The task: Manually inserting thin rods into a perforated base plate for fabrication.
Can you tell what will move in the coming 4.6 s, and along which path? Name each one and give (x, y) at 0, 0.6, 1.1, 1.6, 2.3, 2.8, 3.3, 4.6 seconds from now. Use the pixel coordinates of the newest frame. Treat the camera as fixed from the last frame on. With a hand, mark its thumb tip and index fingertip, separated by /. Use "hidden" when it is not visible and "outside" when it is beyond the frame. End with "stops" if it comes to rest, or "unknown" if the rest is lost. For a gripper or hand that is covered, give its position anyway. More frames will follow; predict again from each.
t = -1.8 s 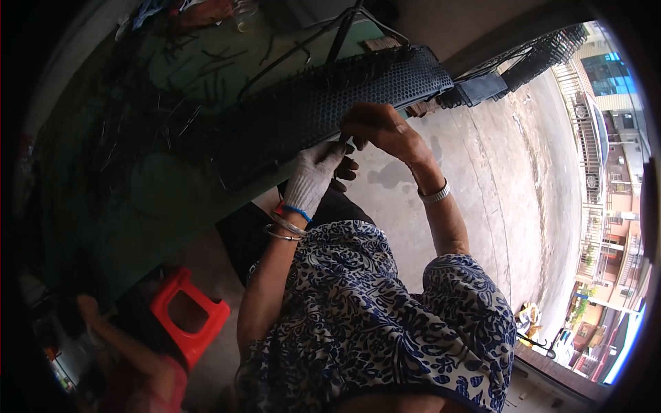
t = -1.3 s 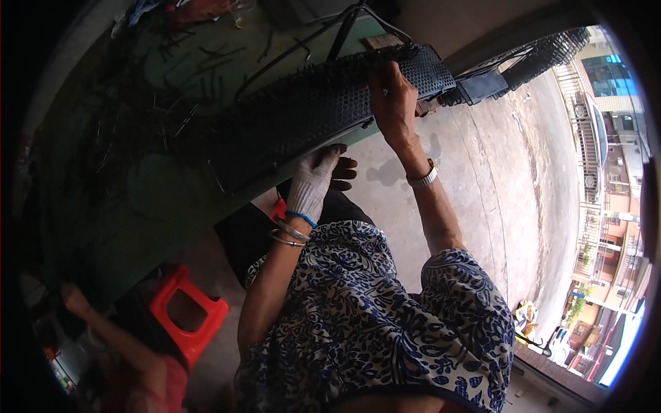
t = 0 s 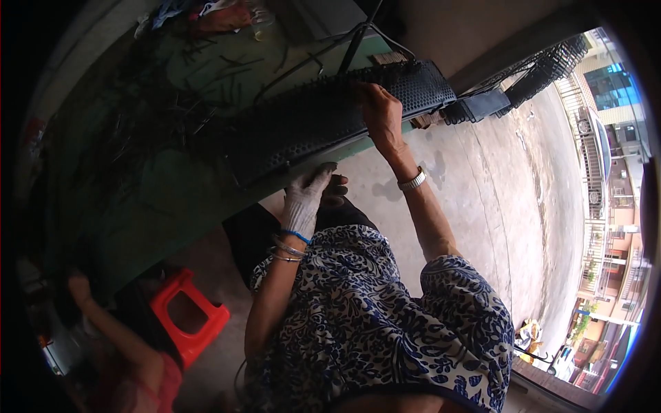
bundle of thin black rods: hidden hidden hidden (192, 118) (158, 153) (192, 124) (199, 126) (175, 115)
left hand: (328, 167)/(334, 168) (278, 172)/(296, 166) (185, 177)/(195, 168) (123, 184)/(121, 199) (127, 153)/(136, 149) (159, 138)/(167, 143) (166, 116)/(179, 113) (136, 109)/(145, 103)
right hand: (362, 95)/(360, 90) (370, 94)/(372, 93) (236, 83)/(237, 79) (187, 94)/(212, 84) (130, 151)/(142, 144) (195, 98)/(220, 96) (170, 111)/(179, 109) (177, 134)/(184, 126)

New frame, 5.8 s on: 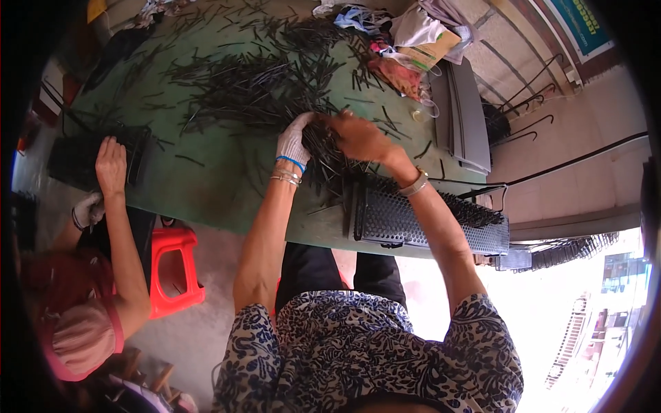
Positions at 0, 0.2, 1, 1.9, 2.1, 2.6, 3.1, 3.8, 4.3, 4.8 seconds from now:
bundle of thin black rods: (319, 134) (306, 108) (294, 135) (288, 152) (290, 153) (269, 150) (289, 155) (277, 167) (314, 200) (351, 232)
left hand: (312, 112)/(319, 111) (314, 117)/(308, 109) (313, 145)/(299, 128) (306, 159)/(289, 140) (302, 160)/(290, 145) (260, 132)/(266, 133) (288, 137)/(294, 136) (295, 164)/(283, 158) (321, 187)/(328, 185) (359, 237)/(362, 234)
right hand: (337, 137)/(338, 105) (306, 140)/(328, 88) (288, 123)/(293, 113) (293, 128)/(279, 133) (303, 128)/(296, 123) (302, 209)/(300, 202) (304, 152)/(309, 138) (418, 177)/(419, 174) (406, 183)/(407, 180) (386, 185)/(388, 177)

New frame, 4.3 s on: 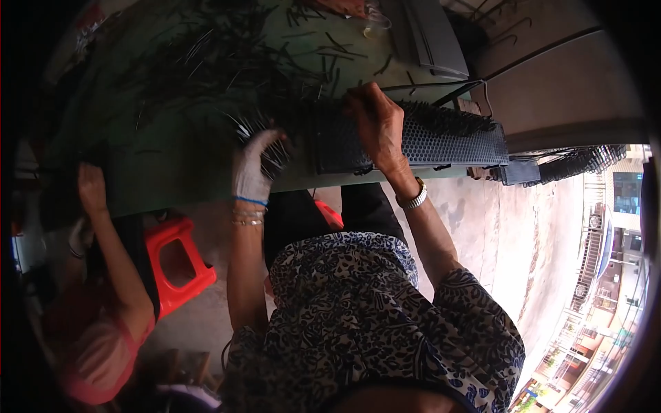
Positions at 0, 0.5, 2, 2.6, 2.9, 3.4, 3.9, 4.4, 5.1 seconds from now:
bundle of thin black rods: (263, 148) (311, 169) (322, 181) (329, 181) (332, 178) (343, 178) (344, 178) (342, 179) (354, 181)
left hand: (266, 133)/(274, 128) (320, 172)/(325, 168) (332, 183)/(335, 182) (344, 182)/(343, 180) (346, 184)/(344, 180) (356, 188)/(356, 189) (358, 190)/(359, 191) (353, 191)/(354, 188) (360, 193)/(362, 196)
right hand: (353, 99)/(354, 96) (334, 108)/(333, 100) (334, 112)/(333, 103) (369, 98)/(368, 95) (346, 102)/(346, 97) (340, 107)/(338, 98) (343, 107)/(340, 95) (336, 107)/(337, 98) (350, 147)/(342, 137)

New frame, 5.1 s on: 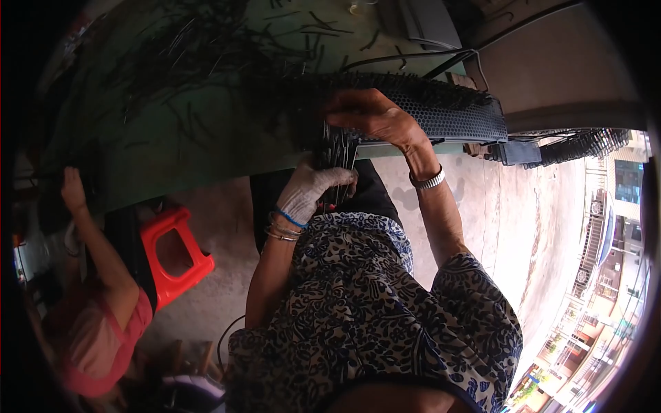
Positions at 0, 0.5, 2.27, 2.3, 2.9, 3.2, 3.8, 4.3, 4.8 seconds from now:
left hand: (345, 170)/(349, 173) (341, 166)/(343, 165) (351, 173)/(355, 171) (350, 173)/(354, 172) (353, 175)/(351, 173) (354, 175)/(354, 173) (355, 177)/(354, 175) (354, 173)/(353, 170) (354, 165)/(351, 159)
right hand: (331, 122)/(323, 112) (345, 94)/(339, 93) (353, 71)/(358, 70) (353, 71)/(358, 69) (345, 76)/(346, 69) (335, 77)/(334, 71) (338, 76)/(341, 70) (345, 114)/(342, 104) (368, 84)/(368, 79)

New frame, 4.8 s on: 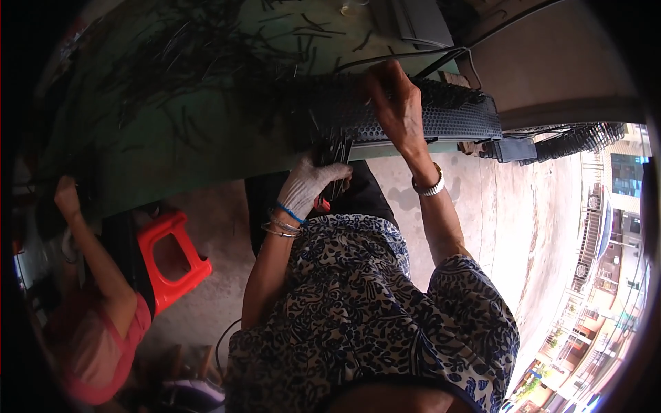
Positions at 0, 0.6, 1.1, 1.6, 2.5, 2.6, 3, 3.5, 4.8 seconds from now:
left hand: (349, 167)/(346, 161) (355, 173)/(352, 169) (354, 172)/(353, 173) (354, 165)/(354, 169) (359, 169)/(352, 155) (358, 170)/(352, 156) (351, 157)/(357, 160) (346, 154)/(353, 155) (338, 156)/(344, 156)
right hand: (361, 85)/(362, 80) (340, 100)/(338, 86) (366, 71)/(370, 64) (358, 74)/(360, 65) (352, 128)/(351, 118) (363, 107)/(364, 101) (368, 74)/(373, 72) (368, 80)/(372, 78) (344, 133)/(347, 125)

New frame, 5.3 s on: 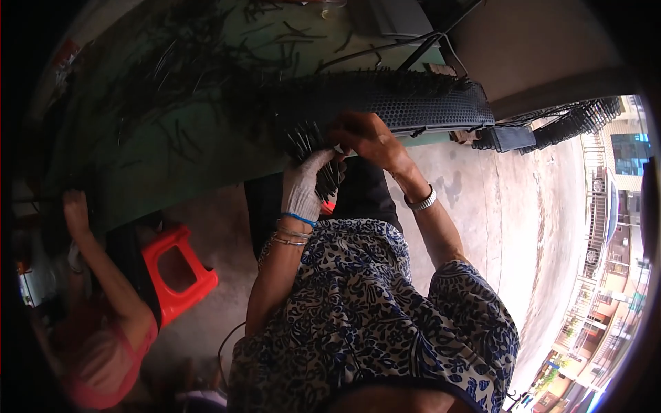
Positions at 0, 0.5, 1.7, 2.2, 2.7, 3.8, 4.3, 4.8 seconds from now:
bundle of thin black rods: (317, 158) (321, 163) (323, 153) (319, 155) (329, 162) stops
right hand: (333, 136)/(330, 135) (361, 74)/(366, 70) (341, 124)/(336, 123) (370, 80)/(368, 78) (360, 69)/(355, 65) (353, 63)/(348, 61) (351, 63)/(347, 62) (355, 63)/(352, 60)

